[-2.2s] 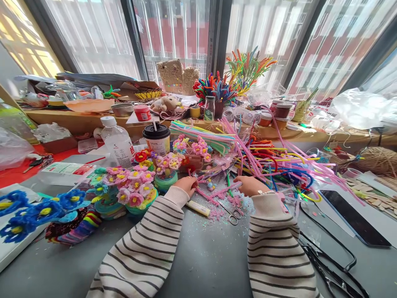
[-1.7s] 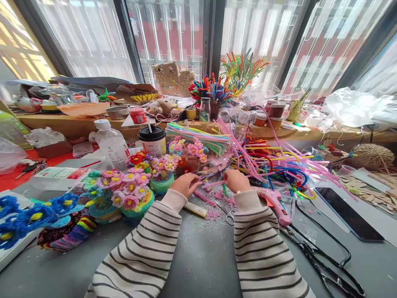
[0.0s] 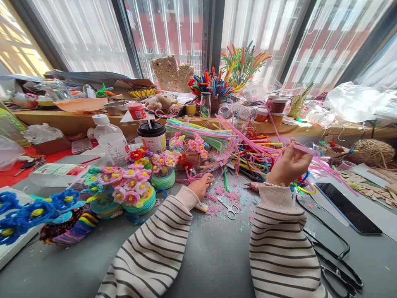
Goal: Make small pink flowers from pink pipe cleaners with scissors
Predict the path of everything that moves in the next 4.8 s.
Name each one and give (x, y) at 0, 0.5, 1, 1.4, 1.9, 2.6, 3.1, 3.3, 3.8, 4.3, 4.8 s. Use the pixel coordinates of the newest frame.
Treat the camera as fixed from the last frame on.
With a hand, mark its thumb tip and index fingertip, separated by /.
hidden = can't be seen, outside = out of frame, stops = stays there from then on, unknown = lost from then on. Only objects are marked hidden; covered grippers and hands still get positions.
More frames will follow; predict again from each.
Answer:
long pink pipe cleaner: hidden (315, 149) (252, 144) (232, 158) (221, 171) (211, 178) (211, 179) stops
left hand: (208, 186)/(214, 179) (210, 187)/(214, 179) (206, 166)/(216, 171) (211, 173)/(213, 181) (214, 189)/(213, 190) (206, 173)/(206, 167) (204, 171)/(203, 171) (204, 171)/(202, 170) (212, 178)/(213, 178) (209, 176)/(209, 179) (208, 176)/(207, 177)

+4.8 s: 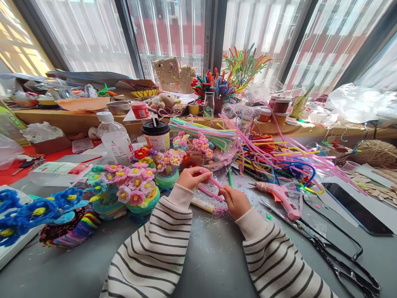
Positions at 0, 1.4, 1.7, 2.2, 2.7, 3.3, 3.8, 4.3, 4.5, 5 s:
long pink pipe cleaner: (214, 181) (235, 184) (228, 188) (224, 192) (225, 191) (225, 190) (225, 202) (230, 204) (231, 203) (230, 199)
left hand: (214, 176)/(212, 176) (217, 200)/(220, 197) (219, 194)/(221, 194) (221, 204)/(218, 204) (222, 203)/(221, 208) (227, 196)/(224, 206) (231, 206)/(220, 216) (236, 208)/(224, 217) (237, 206)/(226, 215) (233, 203)/(223, 213)
right hand: (221, 191)/(218, 197) (233, 181)/(229, 182) (228, 183)/(224, 188) (225, 184)/(221, 189) (228, 182)/(224, 188) (231, 180)/(226, 186) (242, 174)/(244, 192) (246, 170)/(247, 190) (249, 169)/(249, 189) (251, 169)/(253, 189)

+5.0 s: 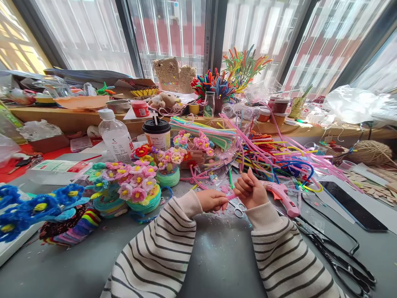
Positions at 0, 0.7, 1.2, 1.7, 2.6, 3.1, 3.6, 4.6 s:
long pink pipe cleaner: (231, 196) (221, 168) (221, 189) (214, 179) (217, 185) (217, 176) (233, 188) (222, 181)
small silver scissors: (236, 208) (236, 208) (236, 208) (235, 204) (240, 204) hidden hidden (248, 193)
left hand: (235, 199)/(224, 210) (217, 178)/(217, 182) (218, 209)/(211, 201) (207, 193)/(205, 184) (212, 195)/(209, 194) (213, 188)/(215, 192) (221, 193)/(235, 190) (216, 194)/(222, 197)
right hand: (252, 167)/(254, 187) (249, 173)/(241, 178) (236, 189)/(239, 190) (238, 208)/(239, 204) (245, 212)/(245, 209) (253, 190)/(251, 187) (245, 191)/(244, 193) (235, 208)/(230, 205)

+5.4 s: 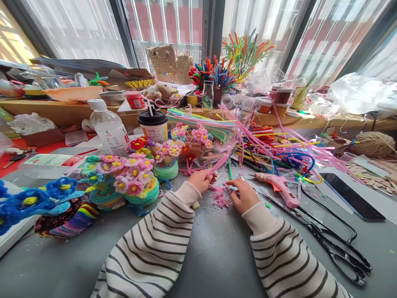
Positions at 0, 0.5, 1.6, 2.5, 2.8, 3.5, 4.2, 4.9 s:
long pink pipe cleaner: (218, 165) (219, 169) (220, 171) (221, 171) (220, 171) (219, 171) (223, 174) (223, 172)
clump of pink fuzz trimmings: (221, 199) (219, 198) (223, 193) (219, 196) (219, 190) (218, 187) (223, 194) (223, 194)
right hand: (234, 193)/(226, 185) (216, 202)/(214, 194) (222, 204)/(222, 184) (221, 197)/(220, 196) (223, 192)/(219, 192) (228, 187)/(222, 182) (230, 188)/(220, 182) (231, 181)/(226, 172)

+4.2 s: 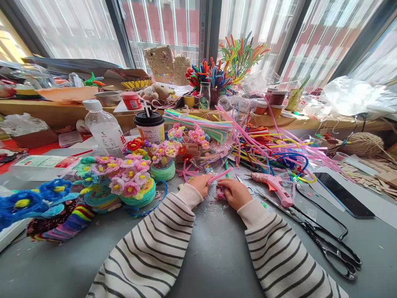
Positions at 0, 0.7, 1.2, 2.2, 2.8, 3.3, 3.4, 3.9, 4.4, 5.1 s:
long pink pipe cleaner: (220, 175) (220, 173) (219, 173) (216, 166) (216, 171) (213, 165) (215, 169) (208, 163) (208, 163) (220, 173)
left hand: (209, 184)/(217, 179) (211, 181)/(216, 182) (210, 182)/(215, 183) (211, 177)/(214, 176) (214, 181)/(212, 186) (210, 176)/(212, 174) (213, 179)/(216, 177) (208, 174)/(210, 173) (197, 175)/(202, 171) (213, 180)/(217, 183)
right hand: (227, 188)/(217, 182) (227, 182)/(223, 172) (229, 180)/(225, 171) (229, 182)/(224, 178) (232, 180)/(227, 176) (226, 187)/(216, 182) (228, 188)/(220, 185) (221, 191)/(221, 185) (221, 190)/(215, 191) (222, 189)/(216, 188)

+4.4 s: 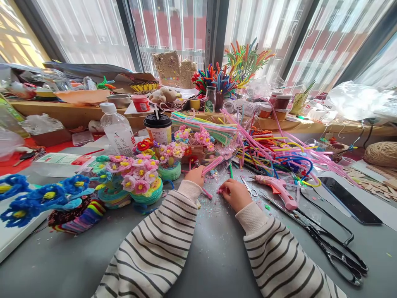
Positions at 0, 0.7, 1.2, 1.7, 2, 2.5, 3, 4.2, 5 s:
long pink pipe cleaner: (213, 165) (224, 175) (223, 174) (220, 172) (218, 169) (215, 166) (213, 165) (220, 172) (219, 169)
clump of pink fuzz trimmings: (221, 190) (219, 189) (219, 191) (218, 193) (220, 192) (217, 195) (211, 197) (224, 198) (222, 196)
left hand: (202, 176)/(207, 172) (218, 181)/(221, 184) (218, 183)/(219, 186) (218, 181)/(220, 184) (215, 178)/(218, 180) (212, 177)/(215, 181) (210, 177)/(212, 180) (217, 182)/(220, 185) (216, 180)/(219, 184)
right hand: (225, 191)/(220, 191) (226, 190)/(220, 189) (228, 192)/(223, 192) (223, 194)/(222, 193) (224, 192)/(223, 189) (215, 202)/(213, 193) (213, 199)/(208, 198) (235, 208)/(230, 200) (224, 198)/(221, 197)

